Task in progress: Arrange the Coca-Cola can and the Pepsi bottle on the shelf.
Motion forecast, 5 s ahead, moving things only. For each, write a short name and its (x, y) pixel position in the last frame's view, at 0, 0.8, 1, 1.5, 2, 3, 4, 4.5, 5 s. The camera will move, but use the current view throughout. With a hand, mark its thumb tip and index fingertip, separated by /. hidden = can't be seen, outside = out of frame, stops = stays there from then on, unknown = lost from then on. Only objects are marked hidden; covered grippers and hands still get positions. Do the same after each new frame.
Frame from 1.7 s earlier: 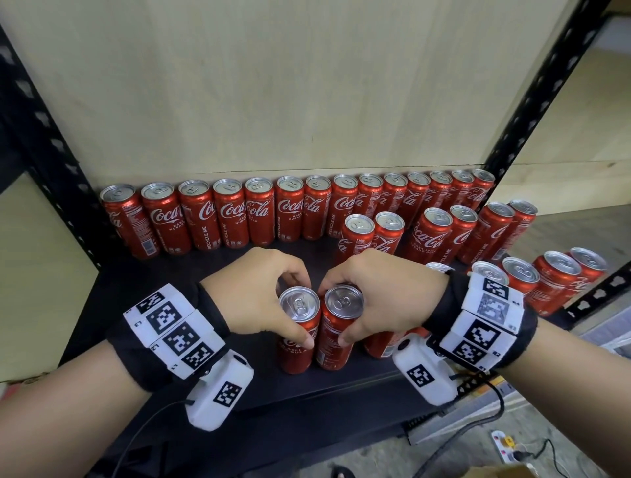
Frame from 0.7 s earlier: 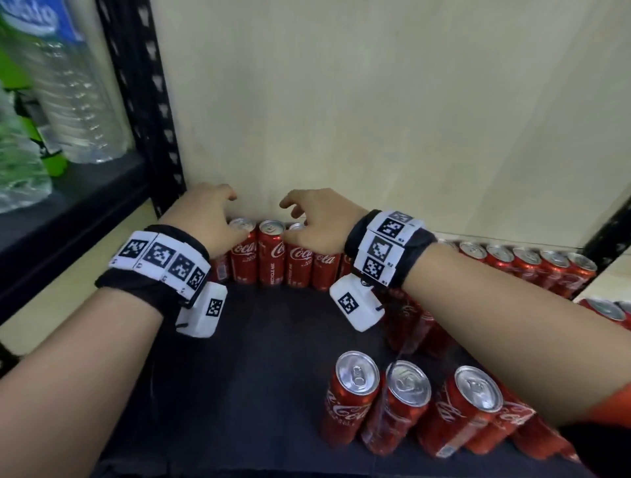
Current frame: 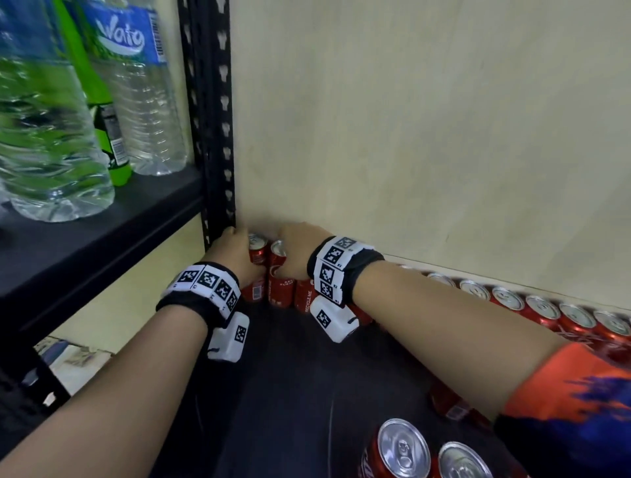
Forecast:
red Coca-Cola can: (394, 451) (394, 451) (394, 451) (394, 451) (394, 451) (394, 451) (377, 472) stops
red Coca-Cola can: (461, 463) (461, 463) (461, 463) (461, 463) (461, 463) (461, 463) outside outside outside
red Coca-Cola can: (255, 271) (252, 280) (247, 294) (307, 317) (392, 351) (388, 360) (373, 362) stops
red Coca-Cola can: (281, 276) (276, 284) (279, 296) (351, 321) (424, 348) (419, 365) (411, 366) stops
left hand: (264, 267)/(250, 240) (254, 282)/(247, 262) (257, 289)/(252, 265) (319, 308)/(316, 263) (393, 350)/(388, 305) (394, 373)/(395, 319) outside/(411, 453) outside/(410, 441) (335, 278)/(320, 246)
right hand: (283, 267)/(289, 255) (270, 274)/(270, 258) (280, 286)/(281, 269) (352, 315)/(344, 267) (424, 345)/(406, 298) (418, 358)/(403, 305) outside/(434, 463) outside/(414, 436) (361, 282)/(364, 247)

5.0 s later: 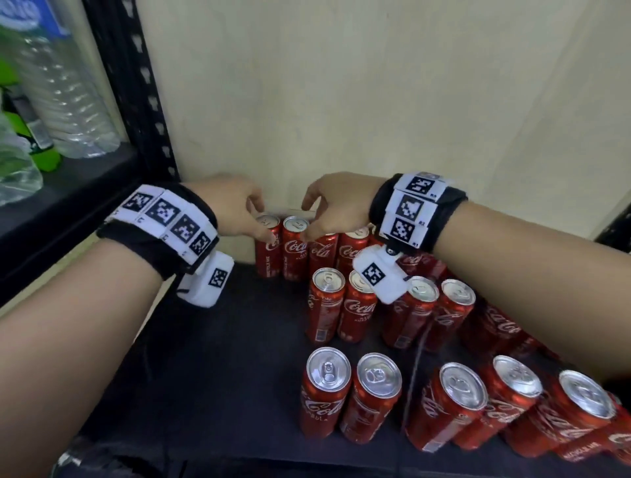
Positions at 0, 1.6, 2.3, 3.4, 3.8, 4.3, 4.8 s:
red Coca-Cola can: (268, 247) (232, 284) (237, 295) (234, 303) stops
red Coca-Cola can: (295, 248) (275, 256) (269, 289) (264, 304) stops
left hand: (277, 236)/(263, 210) (236, 279)/(235, 247) (237, 294)/(240, 259) (238, 302)/(236, 265) (247, 249)/(249, 209) (329, 234)/(332, 206) (335, 242)/(329, 225)
right hand: (299, 236)/(304, 206) (268, 247)/(271, 227) (260, 283)/(269, 258) (250, 301)/(256, 271) (274, 235)/(287, 212) (359, 235)/(355, 210) (352, 243)/(348, 227)

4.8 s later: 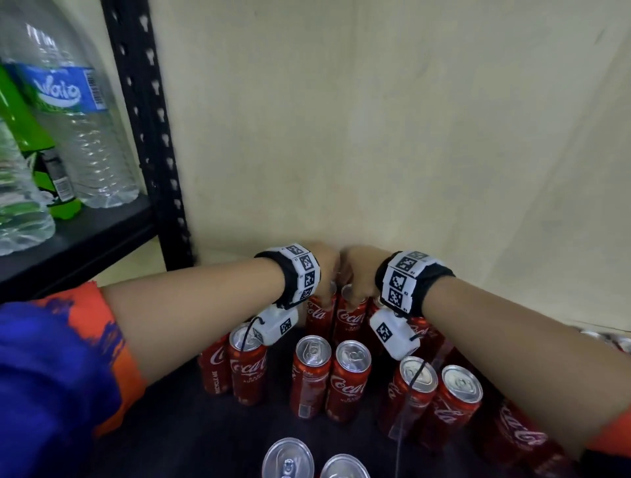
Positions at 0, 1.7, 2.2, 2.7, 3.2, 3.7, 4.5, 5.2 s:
red Coca-Cola can: (319, 313) (236, 298) (227, 295) (236, 291) (246, 294) stops
red Coca-Cola can: (350, 314) (276, 300) (271, 299) (269, 297) (272, 298) (272, 298) hidden hidden
red Coca-Cola can: (380, 324) (380, 324) (380, 324) (380, 324) (380, 324) (380, 324) (391, 327) (364, 317)
left hand: (329, 306)/(327, 286) (240, 294)/(248, 277) (236, 297)/(250, 272) (235, 289)/(251, 264) (286, 269)/(278, 245) (370, 283)/(366, 258) (399, 328)/(396, 299) (360, 312)/(362, 286)
right hand: (347, 308)/(346, 289) (268, 291)/(276, 272) (253, 292)/(264, 272) (263, 280)/(268, 268) (292, 258)/(308, 235) (403, 301)/(409, 272) (420, 328)/(417, 298) (405, 332)/(410, 309)

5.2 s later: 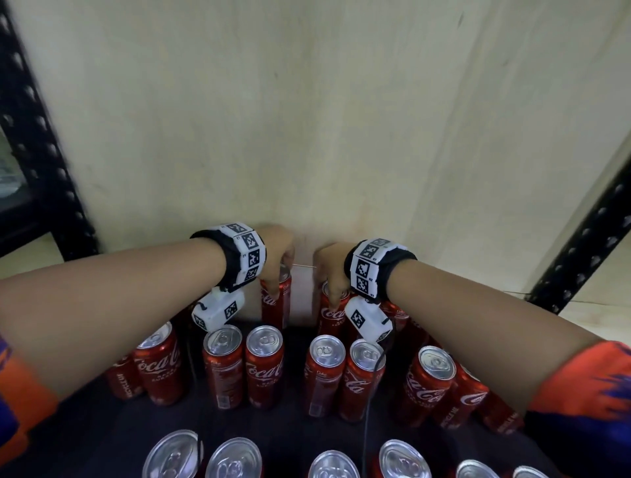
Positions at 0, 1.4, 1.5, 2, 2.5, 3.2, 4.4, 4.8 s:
red Coca-Cola can: (275, 301) (239, 299) (239, 298) (242, 297) stops
red Coca-Cola can: (332, 310) (274, 301) (273, 300) (274, 301) (277, 308) stops
red Coca-Cola can: (364, 303) (364, 303) (364, 303) (364, 303) (364, 303) (364, 303) (369, 316) (341, 307)
left hand: (277, 296)/(283, 271) (236, 301)/(251, 274) (236, 299)/(251, 274) (235, 296)/(256, 270) (240, 283)/(246, 257) (353, 288)/(359, 266) (371, 318)/(378, 290) (345, 309)/(345, 282)
right hand: (322, 312)/(331, 289) (261, 298)/(267, 274) (266, 298)/(267, 272) (274, 295)/(271, 274) (277, 276)/(279, 246) (382, 280)/(381, 261) (407, 302)/(411, 290) (397, 313)/(406, 298)

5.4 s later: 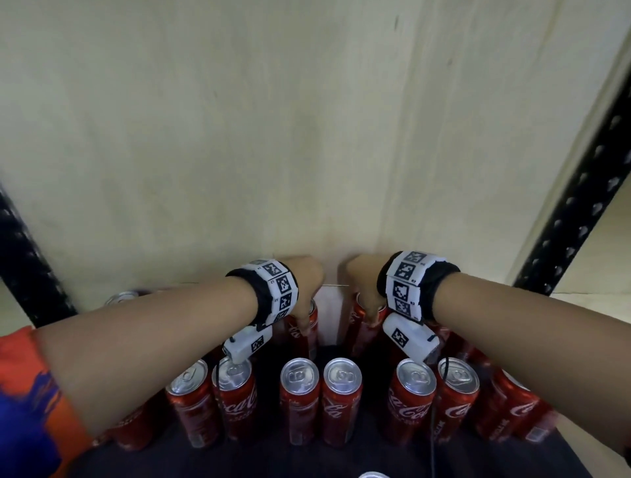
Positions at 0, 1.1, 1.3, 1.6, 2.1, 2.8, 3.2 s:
red Coca-Cola can: (364, 326) (333, 325) stops
left hand: (310, 335)/(292, 303) (303, 330)/(305, 297) (299, 325)/(298, 295) (301, 303)/(282, 294) (332, 246)/(293, 227) (428, 298)/(421, 272) (431, 332)/(418, 305)
right hand: (354, 311)/(357, 289) (340, 319)/(340, 297) (340, 319)/(342, 294) (337, 307)/(353, 289) (382, 265)/(385, 233) (455, 311)/(454, 286) (441, 319)/(438, 296)

